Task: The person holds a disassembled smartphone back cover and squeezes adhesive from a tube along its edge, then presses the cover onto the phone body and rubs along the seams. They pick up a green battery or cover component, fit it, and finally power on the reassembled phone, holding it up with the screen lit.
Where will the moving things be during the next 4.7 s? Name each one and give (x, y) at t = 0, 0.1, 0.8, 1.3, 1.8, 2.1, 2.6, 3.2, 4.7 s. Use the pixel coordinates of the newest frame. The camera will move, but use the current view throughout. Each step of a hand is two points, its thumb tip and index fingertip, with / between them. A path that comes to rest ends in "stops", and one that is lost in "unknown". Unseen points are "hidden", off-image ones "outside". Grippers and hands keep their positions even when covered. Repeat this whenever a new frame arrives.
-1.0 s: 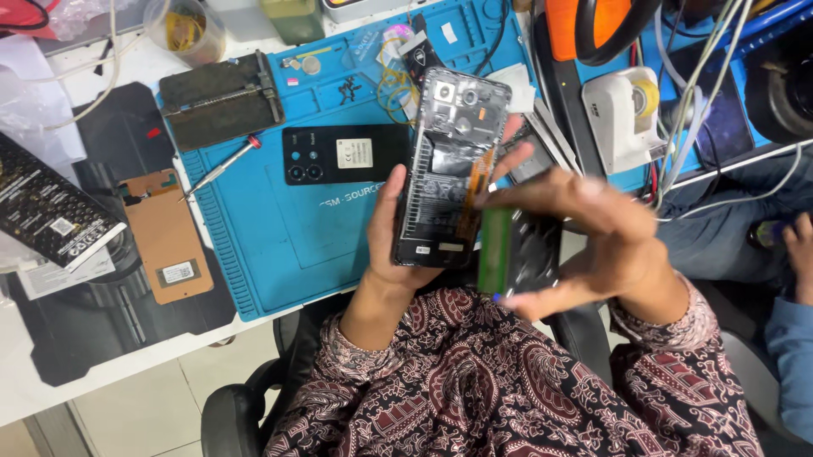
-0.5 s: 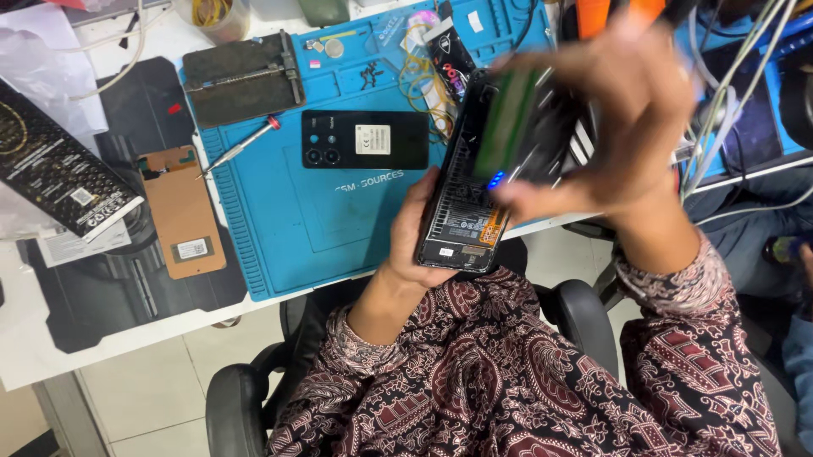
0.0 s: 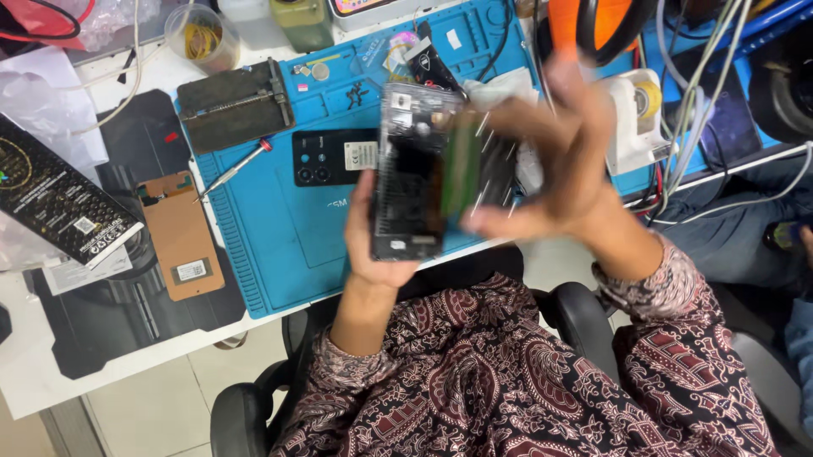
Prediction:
smartphone with exposed back: (415, 171) (372, 165) (392, 184) (402, 173) (419, 172) (466, 209) (430, 219) (396, 181) (439, 138)
green and black UV lamp with fan: (483, 169) (525, 59) (490, 28) (490, 28) (490, 28) (490, 28) (490, 28) (490, 28) hidden
left hand: (357, 165)/(418, 125) (330, 162)/(381, 110) (397, 222)/(376, 123) (423, 216)/(383, 123) (449, 253)/(399, 125) (379, 248)/(440, 119) (384, 283)/(486, 166) (343, 233)/(450, 137) (374, 171)/(474, 133)
right hand: (462, 218)/(535, 78) (483, 115)/(570, 6) (482, 73)/outside (444, 257)/(467, 130) (465, 266)/(479, 138) (548, 268)/(436, 236) (524, 250)/(426, 253) unknown

